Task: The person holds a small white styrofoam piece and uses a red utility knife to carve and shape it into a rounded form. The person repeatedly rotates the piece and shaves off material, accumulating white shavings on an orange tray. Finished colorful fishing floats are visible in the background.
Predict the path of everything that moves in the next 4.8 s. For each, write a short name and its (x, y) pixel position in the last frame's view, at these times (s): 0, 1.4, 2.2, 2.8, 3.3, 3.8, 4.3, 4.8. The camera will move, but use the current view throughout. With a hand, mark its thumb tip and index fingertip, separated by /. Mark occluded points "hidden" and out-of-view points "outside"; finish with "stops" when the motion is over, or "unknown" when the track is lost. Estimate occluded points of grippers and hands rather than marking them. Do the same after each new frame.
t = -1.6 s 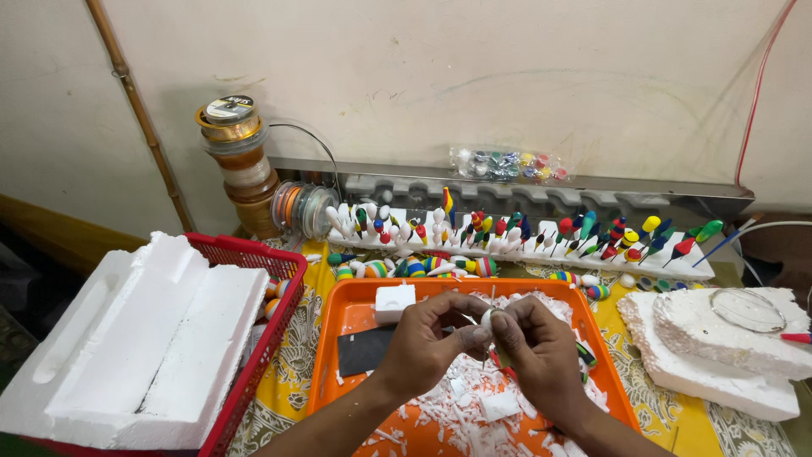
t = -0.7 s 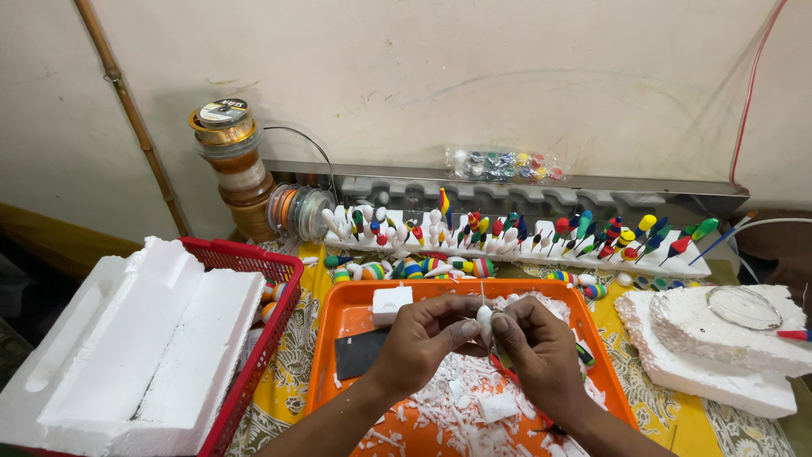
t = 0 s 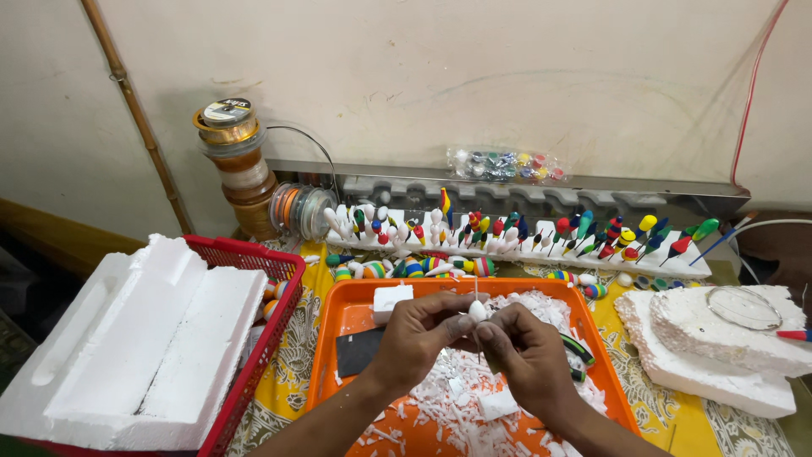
small white foam float on a thin stick: (478, 314) (484, 324) (485, 327) (488, 331) (470, 309) (476, 307) (480, 313) (483, 324)
left hand: (471, 321)/(481, 298) (478, 331)/(488, 308) (481, 333)/(491, 312) (481, 334)/(491, 314) (460, 310)/(467, 293) (468, 317)/(468, 296) (472, 318)/(477, 302) (482, 329)/(488, 313)
right hand: (483, 330)/(490, 343) (492, 324)/(492, 339) (495, 321)/(500, 334) (496, 317)/(496, 329) (471, 336)/(485, 350) (489, 321)/(495, 338) (487, 325)/(490, 340) (494, 315)/(495, 328)

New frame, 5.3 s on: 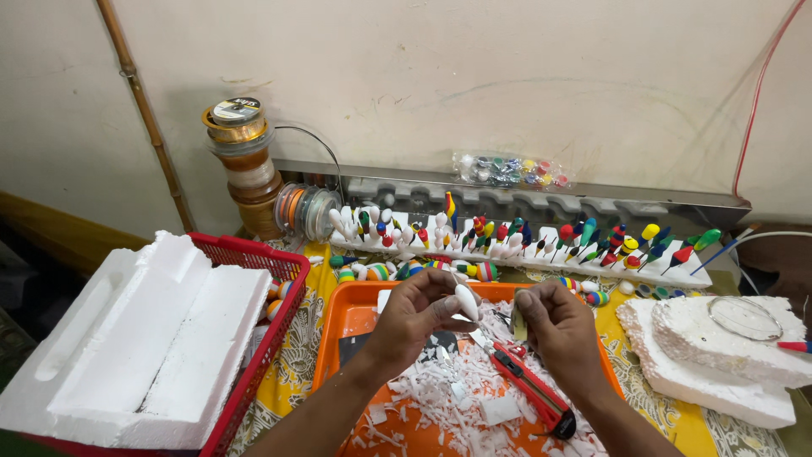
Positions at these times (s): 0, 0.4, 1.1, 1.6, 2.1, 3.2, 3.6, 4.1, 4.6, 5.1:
small white foam float on a thin stick: (467, 302) (469, 306) (481, 323) (482, 325) (482, 326) (463, 317) (460, 316) (461, 317) (460, 311) (474, 318)
small folded piece of sandpaper: (519, 322) (505, 325) (496, 350) (497, 352) (496, 352) (488, 313) (483, 311) (482, 314) (479, 314) (486, 319)
left hand: (459, 302)/(456, 291) (466, 305)/(465, 295) (476, 318)/(479, 310) (479, 323)/(485, 314) (480, 323)/(486, 315) (461, 313)/(468, 291) (462, 313)/(468, 296) (459, 314)/(468, 291) (459, 308)/(464, 292) (472, 321)/(475, 307)
right hand: (521, 297)/(524, 313) (502, 309)/(509, 317) (486, 333)/(493, 339) (484, 338)/(498, 347) (482, 339)/(498, 346) (488, 313)/(491, 310) (489, 312)/(484, 310) (493, 313)/(484, 311) (483, 314)/(476, 318) (473, 337)/(480, 335)

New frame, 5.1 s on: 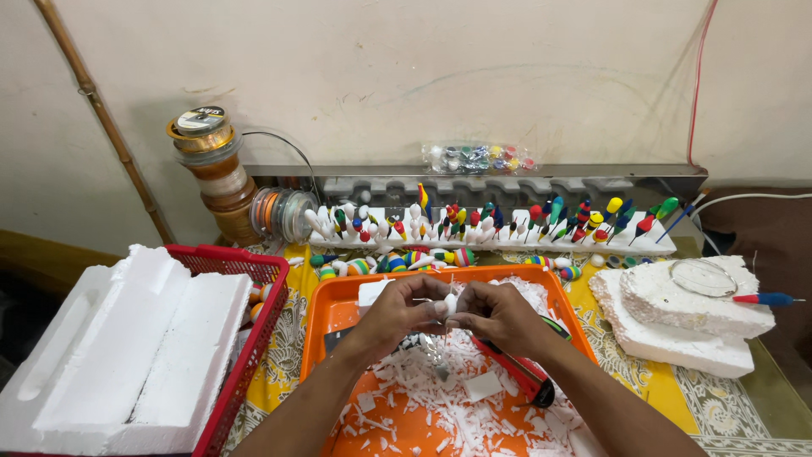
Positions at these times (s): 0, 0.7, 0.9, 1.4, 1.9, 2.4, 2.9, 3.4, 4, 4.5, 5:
small folded piece of sandpaper: (462, 305) hidden hidden hidden hidden hidden (467, 322) (468, 315) hidden hidden (470, 309)
left hand: (448, 307)/(450, 293) (448, 316)/(453, 303) (447, 315)/(453, 302) (449, 317)/(455, 304) (452, 316)/(456, 305) (452, 318)/(455, 302) (455, 322)/(459, 309) (451, 317)/(459, 305) (454, 318)/(462, 307) (452, 318)/(462, 307) (445, 306)/(456, 291)
right hand: (451, 323)/(458, 321) (455, 311)/(464, 316) (454, 313)/(463, 317) (453, 317)/(466, 322) (451, 322)/(466, 324) (455, 317)/(469, 321) (458, 318)/(472, 320) (466, 307)/(478, 315) (470, 299)/(484, 310) (468, 305)/(482, 312) (465, 314)/(483, 318)

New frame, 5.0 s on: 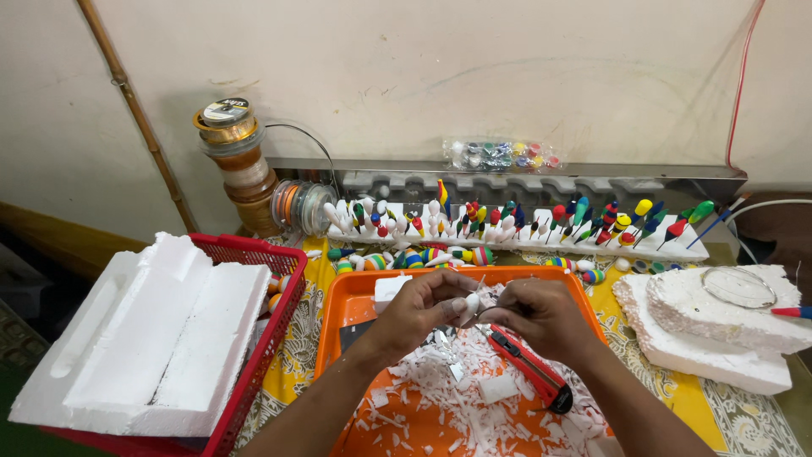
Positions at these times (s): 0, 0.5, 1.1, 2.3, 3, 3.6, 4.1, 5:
small white foam float on a thin stick: (471, 305) (475, 315) (477, 309) (472, 304) (470, 308) (477, 316) (479, 314) (478, 324)
left hand: (463, 304)/(474, 288) (472, 318)/(483, 304) (468, 311)/(480, 297) (464, 304)/(475, 290) (468, 307)/(475, 295) (471, 316)/(483, 307) (471, 313)/(483, 302) (473, 320)/(484, 307)

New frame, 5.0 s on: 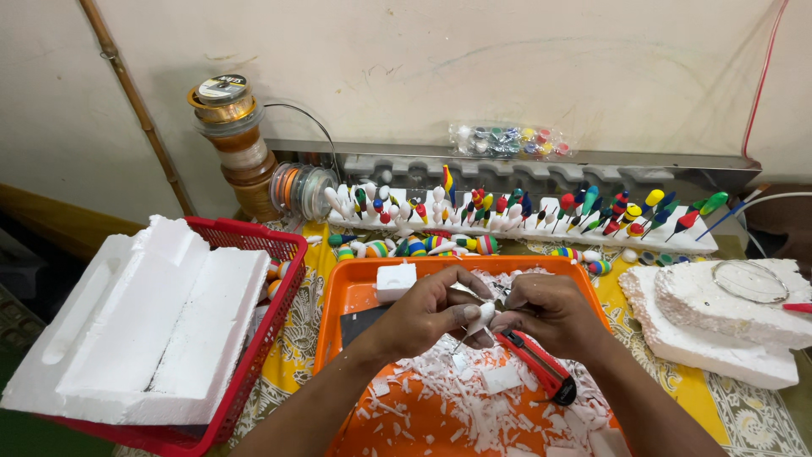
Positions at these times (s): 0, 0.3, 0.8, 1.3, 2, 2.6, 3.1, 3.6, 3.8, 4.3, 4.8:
small white foam float on a thin stick: (483, 316) (477, 297) (480, 300) (485, 305) (487, 311) (482, 306) (488, 310) (486, 309) (479, 300) (483, 304) (488, 309)
left hand: (479, 313)/(490, 299) (473, 302)/(481, 277) (474, 302)/(482, 286) (477, 308)/(486, 295) (479, 310)/(492, 301) (477, 309)/(485, 293) (479, 311)/(486, 301) (474, 310)/(481, 301) (473, 304)/(479, 293) (481, 310)/(487, 293) (480, 311)/(490, 297)
right hand: (490, 319)/(513, 319) (499, 303)/(517, 309) (483, 309)/(502, 311) (484, 317)/(504, 317) (480, 323)/(503, 320) (486, 320)/(512, 319) (476, 323)/(502, 321) (483, 314)/(506, 315) (482, 323)/(508, 325) (483, 312)/(506, 319) (480, 319)/(502, 317)

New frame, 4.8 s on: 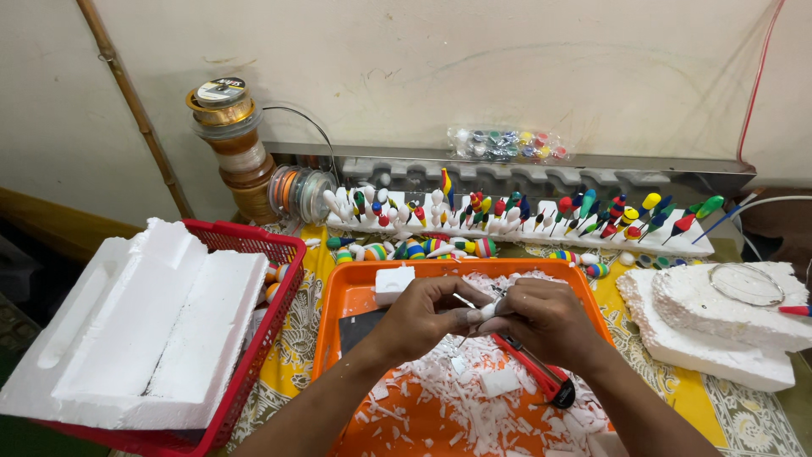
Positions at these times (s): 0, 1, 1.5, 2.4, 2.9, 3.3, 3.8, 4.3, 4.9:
right hand: (479, 323)/(501, 321) (496, 302)/(509, 310) (484, 318)/(497, 324) (502, 294)/(513, 307) (485, 324)/(507, 326) (484, 323)/(509, 325) (478, 327)/(504, 327) (476, 336)/(504, 334) (480, 330)/(507, 330)

